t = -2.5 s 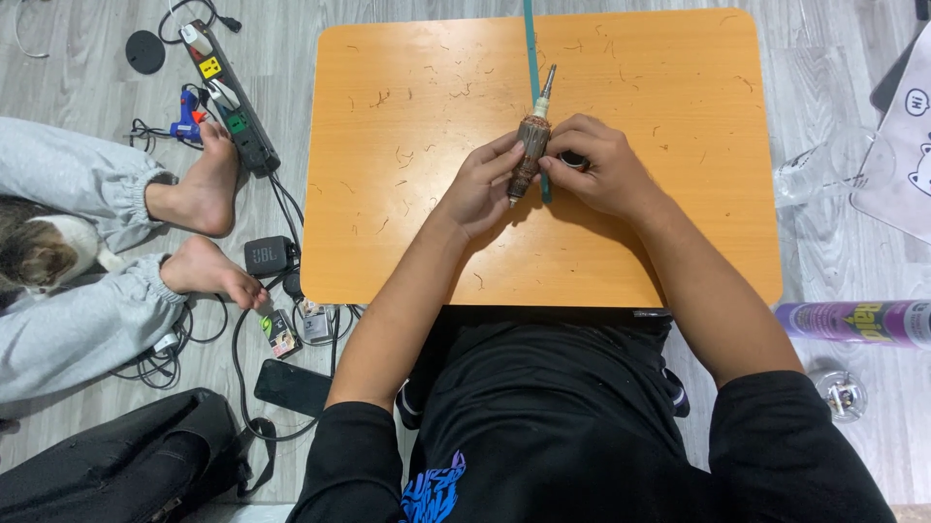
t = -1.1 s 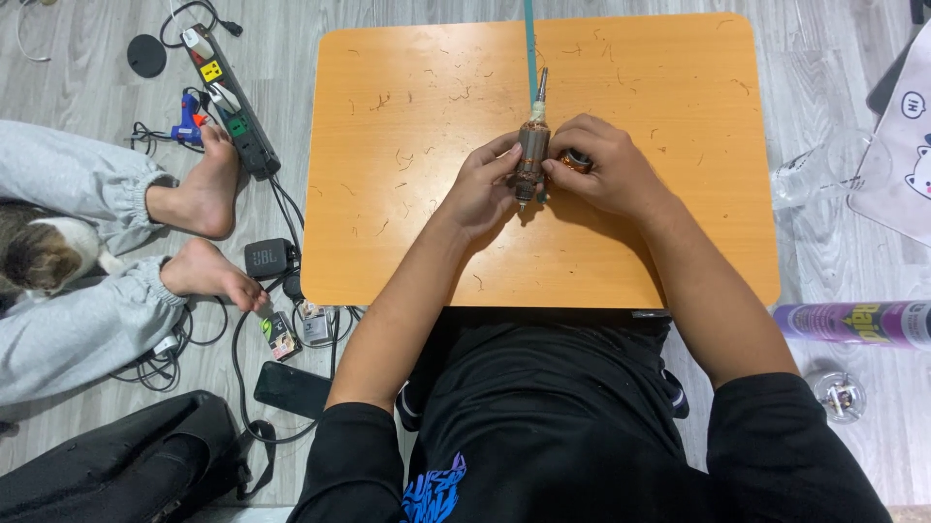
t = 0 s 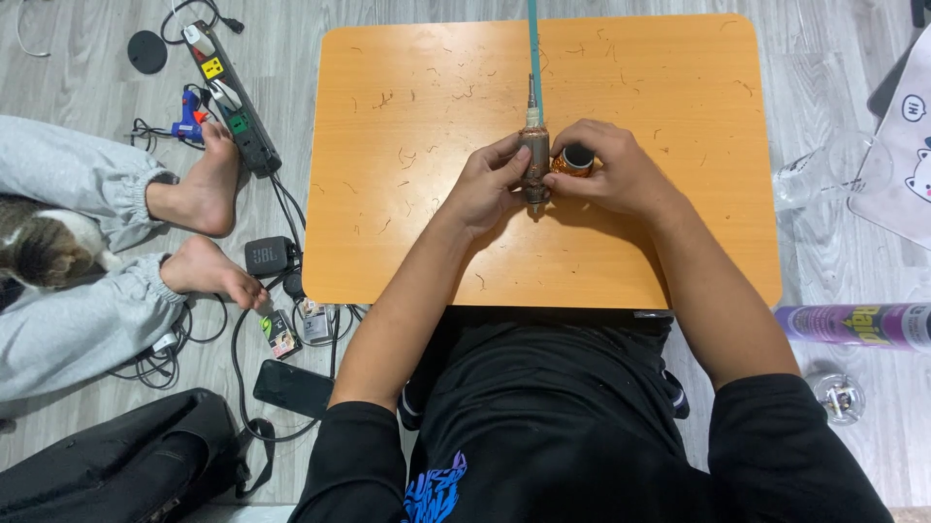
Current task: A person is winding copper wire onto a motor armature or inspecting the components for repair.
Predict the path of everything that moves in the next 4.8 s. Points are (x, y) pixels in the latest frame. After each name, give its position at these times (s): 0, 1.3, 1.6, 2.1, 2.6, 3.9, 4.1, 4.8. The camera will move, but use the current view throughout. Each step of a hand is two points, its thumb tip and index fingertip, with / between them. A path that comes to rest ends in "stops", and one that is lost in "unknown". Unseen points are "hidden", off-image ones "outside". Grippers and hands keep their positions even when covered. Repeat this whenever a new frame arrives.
spool of copper wire: (573, 161) (575, 149) (577, 151) (578, 148) (577, 148) (573, 146) (575, 150) (583, 144)
left hand: (527, 149)/(539, 136) (513, 136)/(528, 107) (535, 158)/(526, 106) (527, 151)/(537, 135) (519, 148)/(533, 133) (523, 146)/(539, 137) (520, 146)/(533, 126) (528, 153)/(530, 128)
right hand: (548, 182)/(555, 158) (551, 182)/(556, 141) (553, 176)/(563, 122) (556, 175)/(563, 124) (555, 175)/(562, 128) (554, 173)/(562, 135) (553, 174)/(562, 134) (562, 168)/(582, 105)

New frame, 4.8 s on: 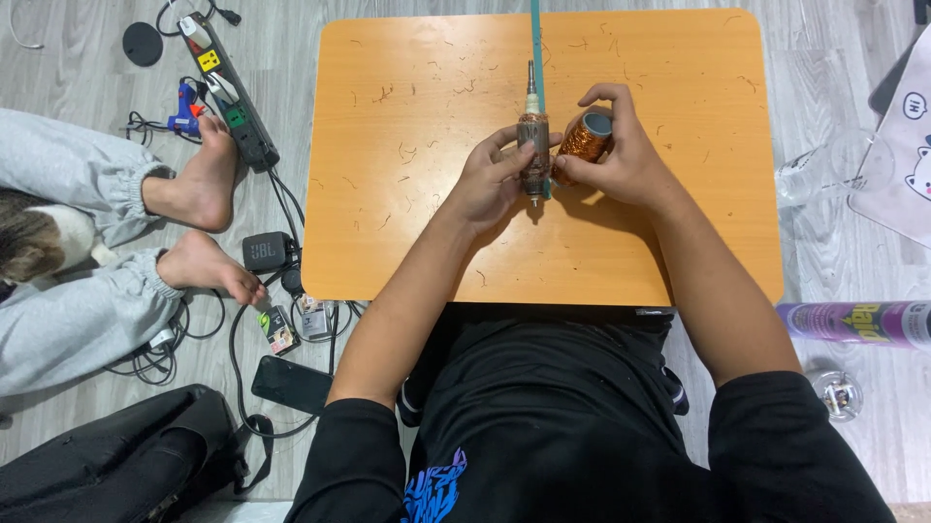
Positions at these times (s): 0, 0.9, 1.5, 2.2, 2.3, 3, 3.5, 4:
motor armature: (534, 144) (539, 143) (537, 143) (539, 143) (540, 143) (518, 124) (487, 117) (470, 129)
spool of copper wire: (586, 139) (586, 137) (584, 139) (583, 146) (582, 146) (564, 122) (537, 105) (514, 108)
left hand: (530, 148)/(532, 123) (522, 139)/(534, 114) (529, 145)/(538, 126) (524, 139)/(534, 111) (525, 141)/(536, 115) (525, 132)/(524, 106) (497, 123)/(500, 103) (471, 128)/(484, 115)
right hand: (564, 163)/(586, 99) (562, 163)/(581, 92) (560, 166)/(577, 95) (558, 168)/(576, 89) (561, 168)/(575, 90) (546, 145)/(555, 65) (526, 128)/(512, 66) (503, 127)/(489, 68)

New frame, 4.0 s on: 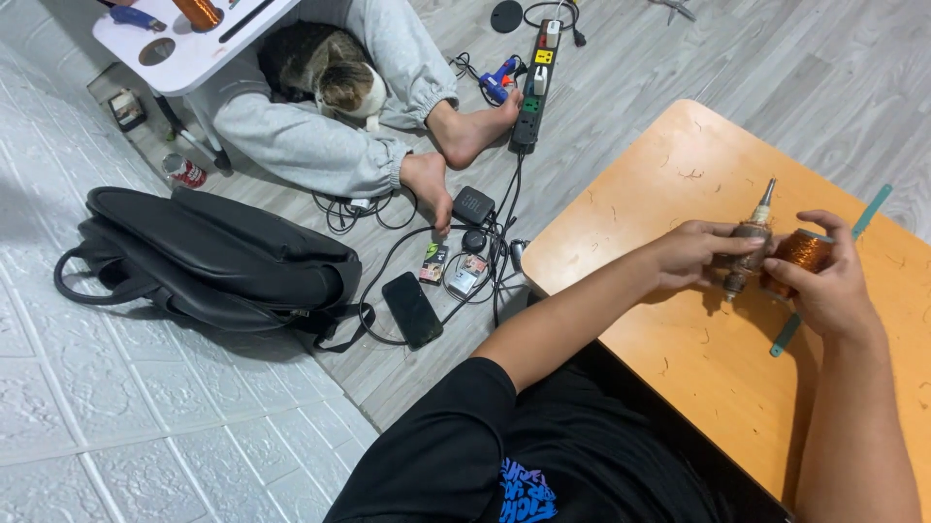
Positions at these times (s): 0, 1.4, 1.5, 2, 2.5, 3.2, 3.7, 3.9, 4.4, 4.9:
motor armature: (749, 244) (732, 255) (730, 254) (730, 262) (721, 261) (784, 269) (823, 291) stops
spool of copper wire: (799, 259) (782, 252) (781, 249) (780, 253) (778, 257) (860, 279) (887, 308) (882, 313) (893, 323) (885, 323)
left hand: (757, 244)/(767, 244) (739, 267)/(741, 239) (734, 264)/(737, 239) (745, 269)/(743, 241) (724, 263)/(723, 241) (803, 266)/(796, 261) (829, 286)/(829, 283) (826, 284)/(829, 281) (824, 283)/(837, 284) (830, 293)/(832, 283)
right hand: (774, 265)/(807, 215) (765, 277)/(773, 204) (766, 276)/(774, 203) (761, 275)/(774, 205) (752, 279)/(781, 210) (821, 291)/(875, 235) (835, 313)/(890, 272) (832, 318)/(897, 268) (840, 328)/(906, 276) (834, 330)/(899, 286)

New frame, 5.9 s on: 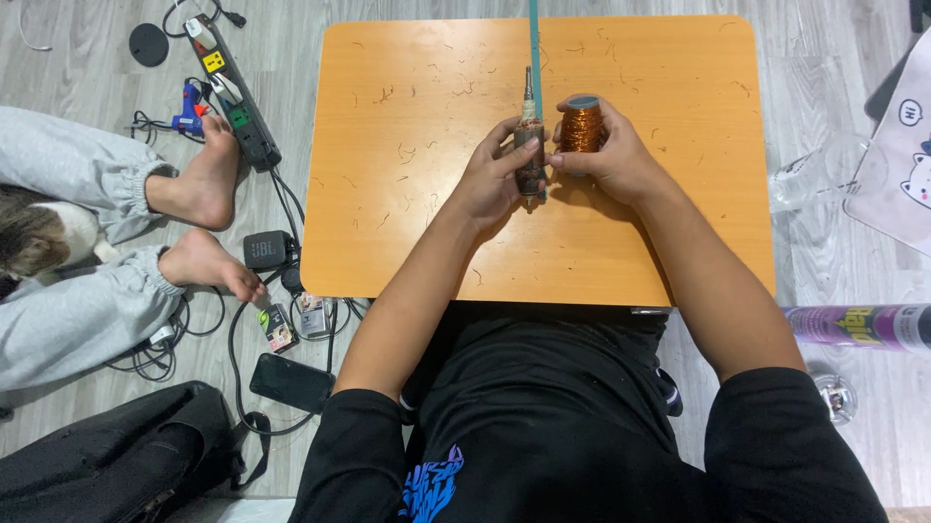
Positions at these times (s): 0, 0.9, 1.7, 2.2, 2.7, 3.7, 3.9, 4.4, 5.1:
spool of copper wire: (580, 129) (590, 127) (591, 135) (600, 130) (599, 126) (594, 129) (594, 129) (588, 132) (597, 129)
right hand: (554, 162)/(560, 104) (568, 163)/(576, 84) (593, 166)/(581, 87) (576, 165)/(576, 101) (580, 160)/(577, 91) (567, 159)/(574, 90) (576, 154)/(575, 90) (568, 164)/(574, 94) (575, 162)/(584, 89)

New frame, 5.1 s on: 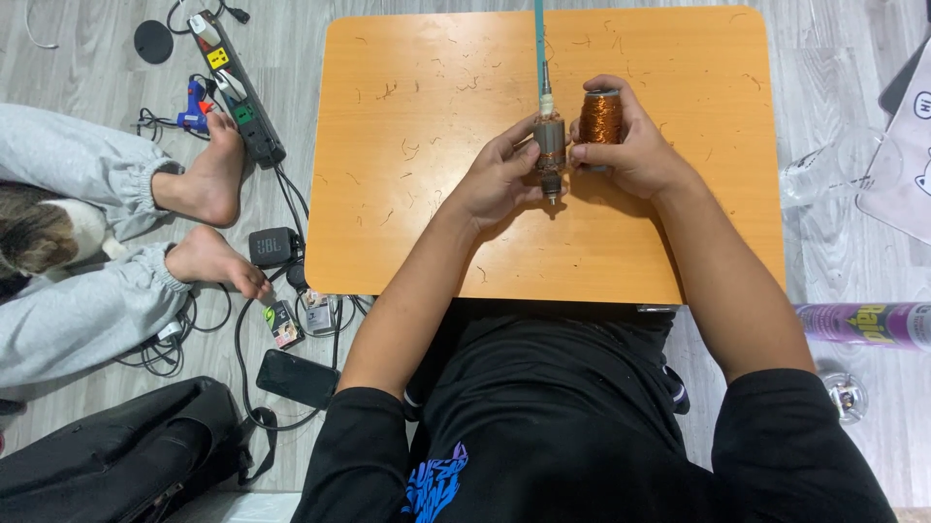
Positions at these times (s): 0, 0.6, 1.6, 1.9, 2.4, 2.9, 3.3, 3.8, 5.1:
left hand: (539, 147)/(548, 115) (540, 144)/(547, 118) (528, 135)/(548, 115) (545, 141)/(560, 132) (537, 139)/(547, 118) (534, 135)/(552, 125) (537, 137)/(561, 125) (541, 145)/(551, 121) (552, 161)/(562, 137)
right hand: (578, 158)/(588, 83) (576, 158)/(582, 90) (580, 143)/(582, 105) (582, 142)/(591, 104) (585, 140)/(590, 101) (588, 130)/(594, 98) (595, 127)/(601, 97) (590, 135)/(602, 95) (574, 159)/(584, 104)

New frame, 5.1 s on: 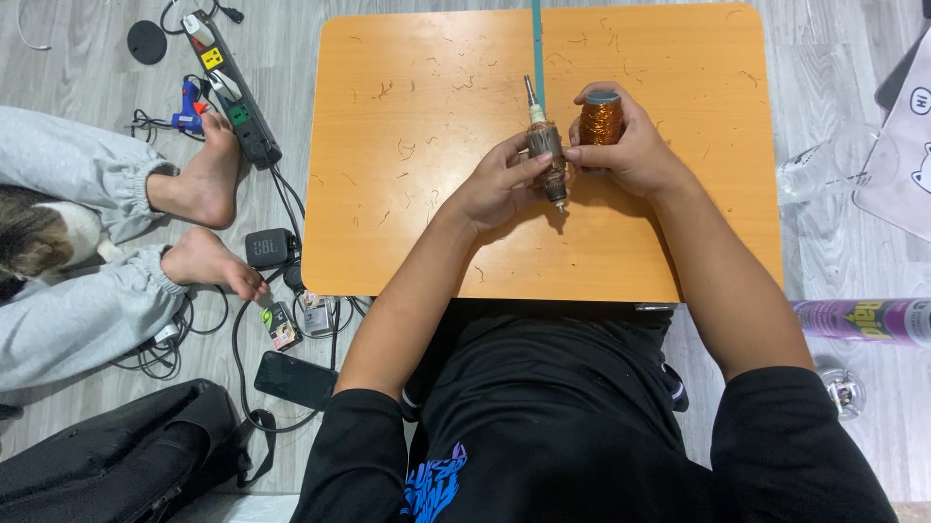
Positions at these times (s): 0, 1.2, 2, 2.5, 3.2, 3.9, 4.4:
spool of copper wire: (601, 123) (584, 127) (584, 130) (584, 130) (582, 132) (585, 133) (578, 136)
left hand: (549, 160)/(558, 136) (537, 140)/(550, 127) (532, 138)/(548, 128) (531, 135)/(546, 122) (524, 134)/(539, 125) (528, 134)/(542, 129) (520, 131)/(547, 125)
right hand: (571, 157)/(580, 101) (557, 159)/(567, 103) (555, 159)/(569, 103) (563, 155)/(567, 94) (551, 161)/(569, 94) (556, 157)/(573, 96) (575, 144)/(574, 83)

